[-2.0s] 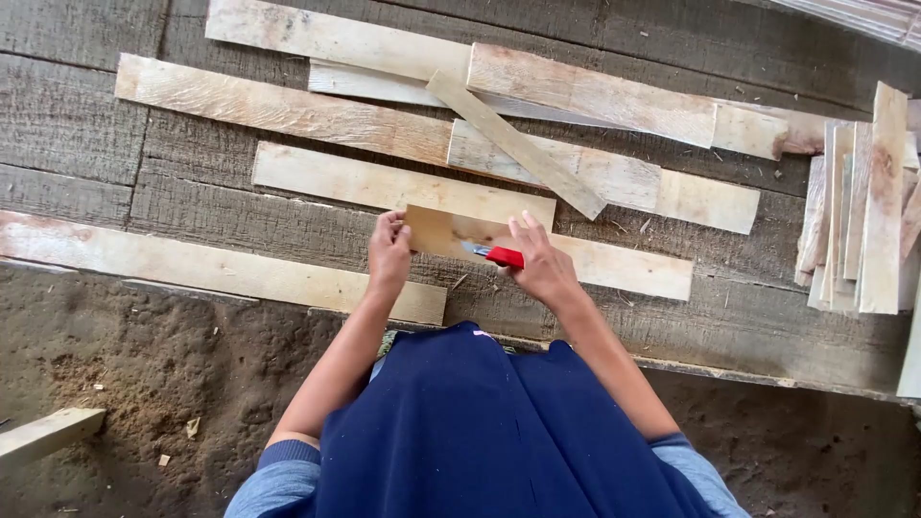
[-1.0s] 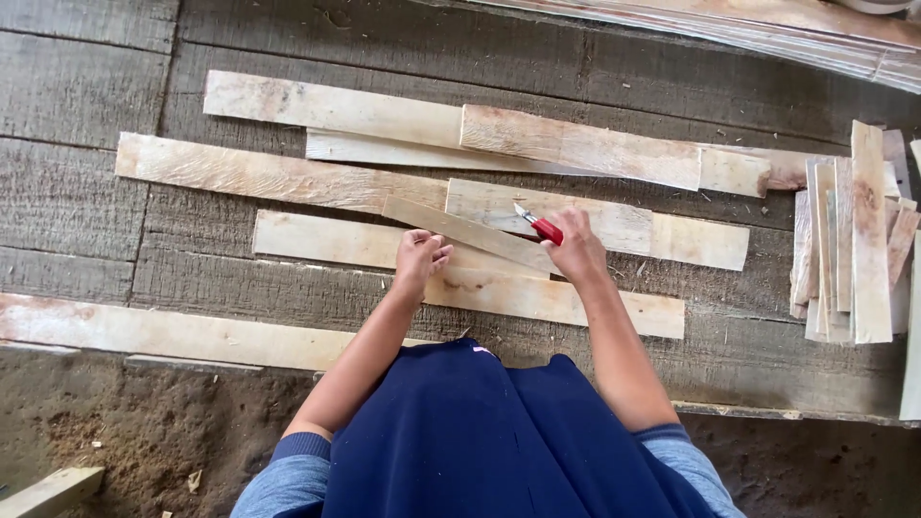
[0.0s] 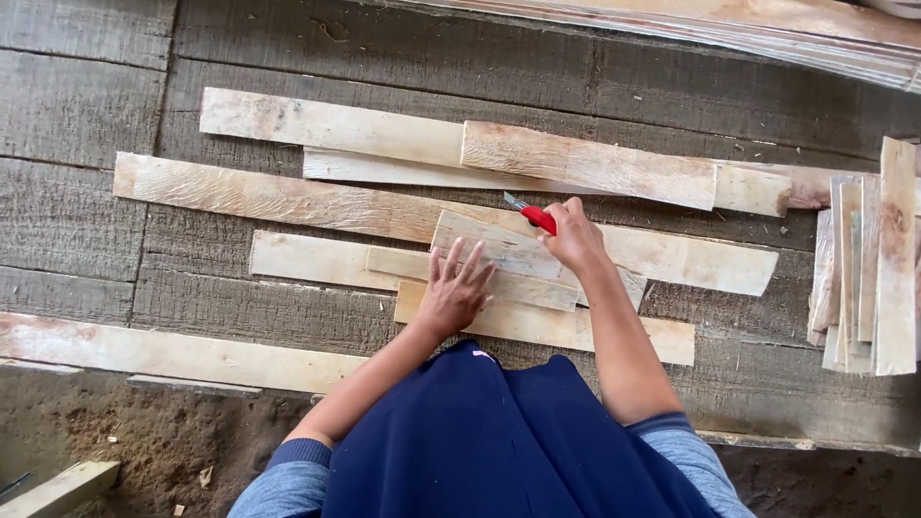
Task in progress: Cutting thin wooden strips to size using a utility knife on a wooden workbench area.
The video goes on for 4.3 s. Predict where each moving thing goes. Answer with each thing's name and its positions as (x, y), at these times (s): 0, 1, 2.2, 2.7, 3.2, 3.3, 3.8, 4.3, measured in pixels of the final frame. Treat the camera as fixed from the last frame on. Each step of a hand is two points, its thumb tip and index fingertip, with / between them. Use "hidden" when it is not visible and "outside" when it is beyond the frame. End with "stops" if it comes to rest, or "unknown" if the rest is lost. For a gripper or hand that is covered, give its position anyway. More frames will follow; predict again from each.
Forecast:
red utility knife: (537, 216) (597, 261) (626, 375) (763, 429) (689, 424) (682, 418) (704, 428) (713, 413)
long rough-grained wood strip: (432, 220) (459, 290) (587, 400) (701, 420) (699, 412) (696, 412) (715, 423) (760, 429)
left hand: (489, 296)/(493, 266) (407, 310)/(441, 250) (589, 436)/(594, 369) (694, 443)/(703, 380) (593, 425)/(589, 370) (582, 414)/(579, 365) (607, 387)/(611, 379) (631, 414)/(645, 392)
right hand: (542, 240)/(545, 217) (582, 289)/(588, 277) (630, 397)/(631, 377) (754, 442)/(769, 430) (686, 440)/(685, 421) (680, 436)/(678, 416) (701, 444)/(698, 424) (709, 431)/(707, 410)

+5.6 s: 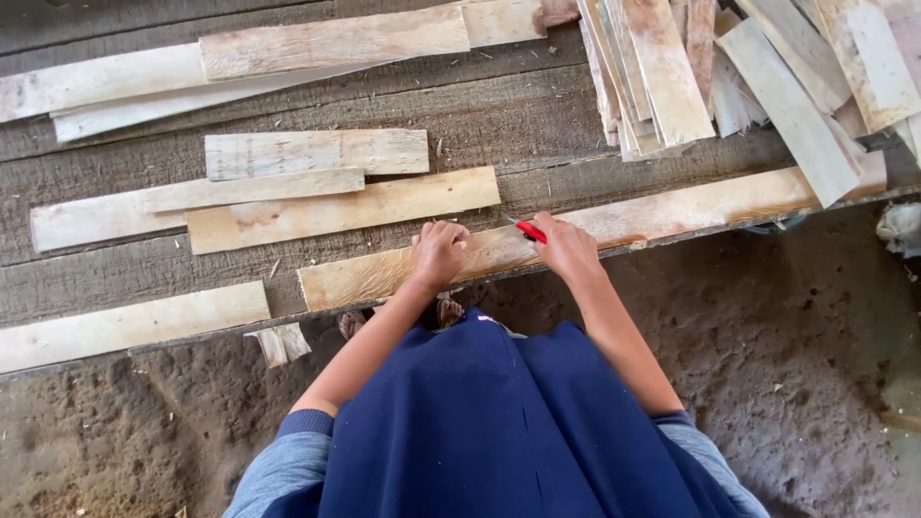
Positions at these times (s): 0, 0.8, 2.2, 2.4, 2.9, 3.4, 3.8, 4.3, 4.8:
red utility knife: (530, 232) (545, 237) (640, 231) (656, 226) (726, 215) (741, 216) (710, 225) (724, 202) (682, 199)
long rough-grained wood strip: (612, 224) (647, 216) (647, 216) (664, 211) (737, 197) (783, 188) stops
left hand: (464, 245)/(464, 237) (484, 250)/(483, 233) (580, 246)/(576, 213) (601, 243)/(593, 210) (629, 237)/(627, 208) (631, 235)/(638, 206) (628, 237)/(641, 208) (612, 232)/(628, 211) (588, 242)/(585, 214)
right hand: (533, 246)/(537, 230) (545, 251)/(548, 229) (644, 241)/(641, 236) (666, 236)/(660, 233) (731, 230)/(730, 229) (753, 228)/(746, 229) (715, 235)/(713, 234) (733, 217)/(722, 214) (689, 218)/(683, 192)

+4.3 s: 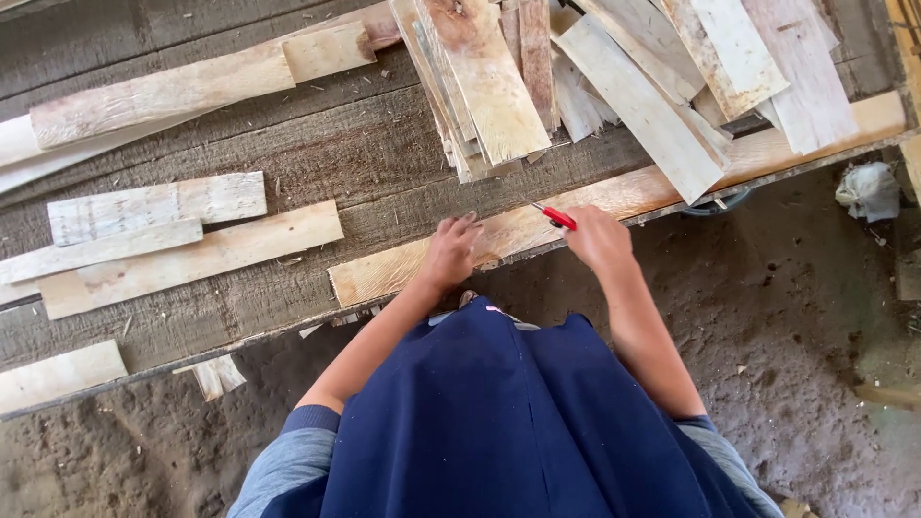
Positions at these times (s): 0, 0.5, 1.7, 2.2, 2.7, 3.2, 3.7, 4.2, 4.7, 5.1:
red utility knife: (558, 217) (527, 216) (260, 241) (264, 198) (185, 136) (145, 103) (143, 95) (114, 94) (308, 43) (303, 61)
long rough-grained wood strip: (633, 193) (639, 190) (547, 222) stops
short pinkish wood strip: (164, 94) (164, 94) (164, 94) (164, 94) (164, 94) (161, 97) (183, 162) stops
long wood strip with black stain: (22, 138) (22, 138) (22, 138) (22, 138) (22, 138) (22, 138) (22, 138) (74, 123) (46, 117) (13, 121)
left hand: (470, 252)/(481, 230) (446, 266)/(439, 237) (240, 291)/(248, 283) (209, 287)/(224, 283) (166, 228)/(180, 221) (161, 173)/(174, 167) (136, 168)/(168, 179) (96, 145)/(120, 146) (70, 133)/(79, 133) (25, 136)/(28, 133)
right hand: (565, 233)/(561, 229) (534, 234)/(529, 207) (269, 260)/(270, 225) (273, 214)/(274, 205) (200, 153)/(200, 142) (167, 136)/(145, 73) (156, 123)/(145, 69) (135, 128)/(110, 67) (303, 53)/(307, 25) (283, 71)/(296, 60)

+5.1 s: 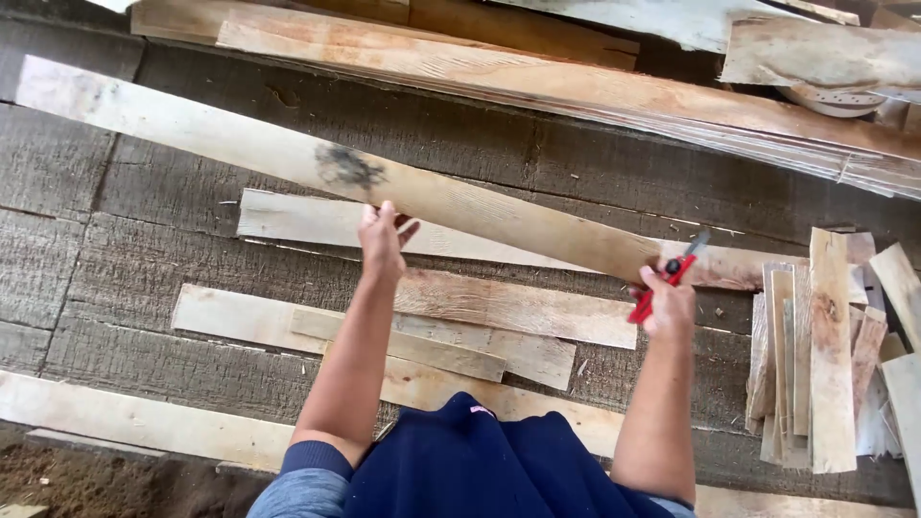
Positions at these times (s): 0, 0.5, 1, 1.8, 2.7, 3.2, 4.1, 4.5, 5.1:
red utility knife: (671, 276) (586, 228) (571, 189) (533, 155) (417, 235) (361, 179) (349, 136) (313, 132) (337, 130)
long wood strip with black stain: (367, 177) (302, 137) (287, 114) (255, 82) (255, 82) (255, 82) (255, 82) (189, 69) (132, 47)
left hand: (386, 208)/(381, 198) (420, 216)/(407, 190) (430, 197)/(413, 168) (434, 186)/(411, 162) (377, 281)/(371, 250) (297, 211)/(285, 179) (303, 127)/(284, 109) (282, 117)/(261, 105) (280, 121)/(260, 103)
right hand: (645, 272)/(658, 265) (562, 223)/(574, 211) (549, 190)/(561, 177) (518, 154)/(524, 150) (413, 240)/(420, 229) (358, 198)/(373, 174) (336, 161)/(353, 136) (301, 155)/(318, 130) (323, 153)/(341, 126)

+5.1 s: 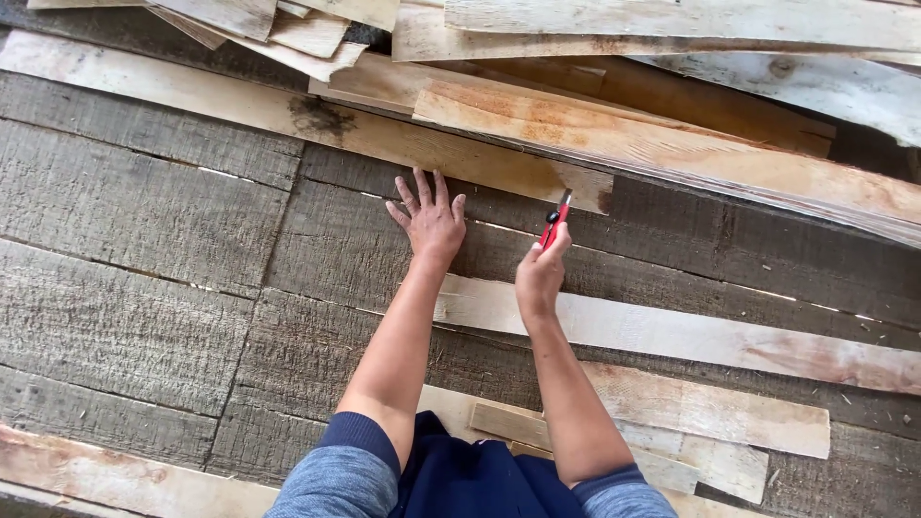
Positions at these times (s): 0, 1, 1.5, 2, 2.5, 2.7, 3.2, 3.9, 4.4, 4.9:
red utility knife: (554, 224) (513, 214) (574, 259) (620, 323) (636, 330) (637, 322) (636, 323) (612, 357) (708, 356) (729, 332)
long wood strip with black stain: (331, 122) (288, 113) (277, 104) stops
long white wood strip with reddish end: (705, 338) (705, 338) (705, 338) (705, 338) (723, 318) (716, 296) (741, 295) (771, 300) (837, 295) (847, 287)
left hand: (463, 198)/(437, 175) (461, 198)/(435, 173) (465, 221)/(445, 182) (521, 316)/(518, 294) (523, 300)/(521, 288) (503, 297)/(506, 285) (541, 294)/(552, 273) (481, 340)/(459, 298) (548, 310)/(529, 275) (584, 293)/(564, 257)
right hand: (535, 248)/(558, 221) (493, 239)/(516, 210) (560, 283)/(572, 268) (590, 337)/(600, 341) (600, 338)/(613, 347) (599, 331)/(614, 338) (599, 334)/(610, 338) (603, 379)/(607, 362) (701, 379)/(706, 365) (720, 362)/(726, 344)

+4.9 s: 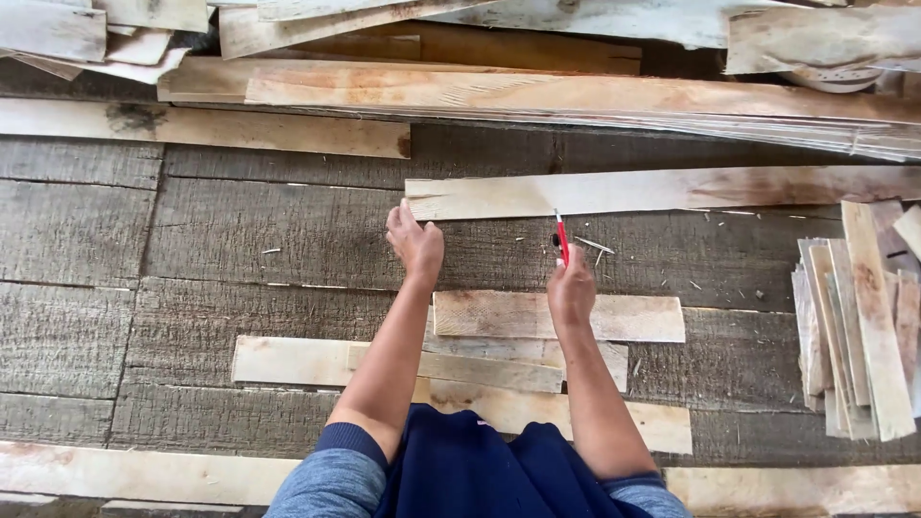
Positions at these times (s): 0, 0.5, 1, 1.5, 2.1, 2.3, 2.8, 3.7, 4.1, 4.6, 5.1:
red utility knife: (561, 239) (582, 211) (607, 212) (631, 250) (742, 276) (769, 251) (753, 205) (758, 199) (782, 198) (790, 199) (790, 200)
long white wood strip with reddish end: (688, 189) (698, 170) (711, 170) (732, 159) (732, 159) (732, 159) (732, 159) (763, 161) (793, 162) (819, 162) (826, 162)
left hand: (429, 229)/(406, 201) (458, 212)/(445, 184) (467, 201)/(453, 176) (472, 248)/(457, 215) (570, 279)/(557, 248) (616, 274)/(601, 245) (662, 217)/(639, 187) (687, 195)/(672, 171) (680, 195)/(665, 169) (670, 192)/(658, 167) (606, 177)/(571, 160)
right hand: (559, 267)/(562, 251) (576, 230)/(584, 216) (596, 229)/(604, 219) (628, 264)/(630, 257) (736, 293)/(736, 283) (764, 275)/(761, 259) (751, 229)/(756, 215) (755, 226)/(761, 212) (769, 222)/(782, 208) (778, 224)/(791, 211) (778, 226)/(791, 211)

